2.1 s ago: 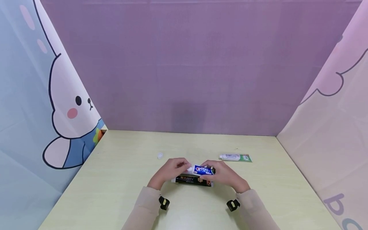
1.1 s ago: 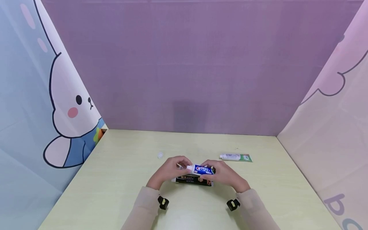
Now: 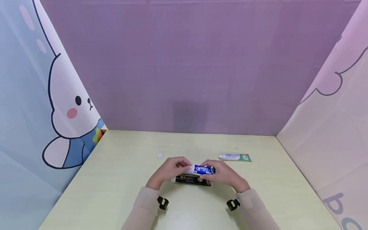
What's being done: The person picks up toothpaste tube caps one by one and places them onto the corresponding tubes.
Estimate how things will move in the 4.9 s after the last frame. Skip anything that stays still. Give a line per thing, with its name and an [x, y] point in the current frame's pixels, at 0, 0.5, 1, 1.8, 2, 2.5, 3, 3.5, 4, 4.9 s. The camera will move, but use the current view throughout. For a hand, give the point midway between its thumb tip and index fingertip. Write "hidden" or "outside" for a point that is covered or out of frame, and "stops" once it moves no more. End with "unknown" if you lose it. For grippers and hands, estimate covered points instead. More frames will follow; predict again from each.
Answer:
blue and white Crest toothpaste tube: [205, 170] [205, 170] [205, 170] [202, 167] [202, 166] [200, 163] [195, 161] [193, 163] stops
small white toothpaste cap: [189, 168] [189, 168] [188, 168] [185, 163] [183, 163] [180, 160] [176, 159] [174, 161] stops
left hand: [190, 168] [190, 168] [189, 168] [185, 163] [183, 162] [180, 160] [176, 159] [174, 160] stops
right hand: [199, 173] [199, 173] [198, 173] [207, 172] [209, 170] [204, 165] [200, 163] stops

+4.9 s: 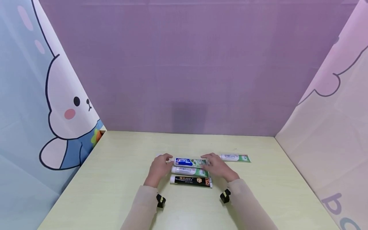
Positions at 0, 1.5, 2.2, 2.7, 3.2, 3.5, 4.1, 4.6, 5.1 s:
white and green toothpaste tube: [235, 158] [229, 158] [228, 158] [228, 157] [227, 157] [226, 157] [225, 157] stops
left hand: [172, 160] [161, 155] stops
right hand: [200, 162] [223, 158] [223, 159] [223, 157] [222, 157] [221, 156] [220, 156] [218, 156] [219, 159]

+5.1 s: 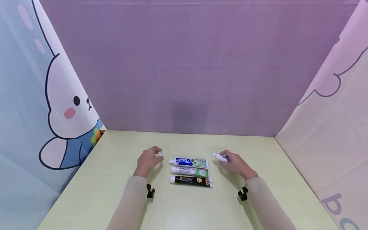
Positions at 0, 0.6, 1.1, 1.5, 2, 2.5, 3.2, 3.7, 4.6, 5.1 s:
white and green toothpaste tube: [223, 158] [221, 159] [218, 162] [216, 163] [212, 163] [209, 164] [204, 165] stops
small white toothpaste cap: [160, 153] [164, 153] [172, 155] [177, 157] [181, 159] [186, 160] [191, 161] stops
left hand: [161, 154] [164, 153] [173, 156] [178, 158] [183, 160] [187, 161] [192, 163] stops
right hand: [219, 159] [216, 160] [211, 163] [209, 164] [204, 165] [203, 166] [198, 167] stops

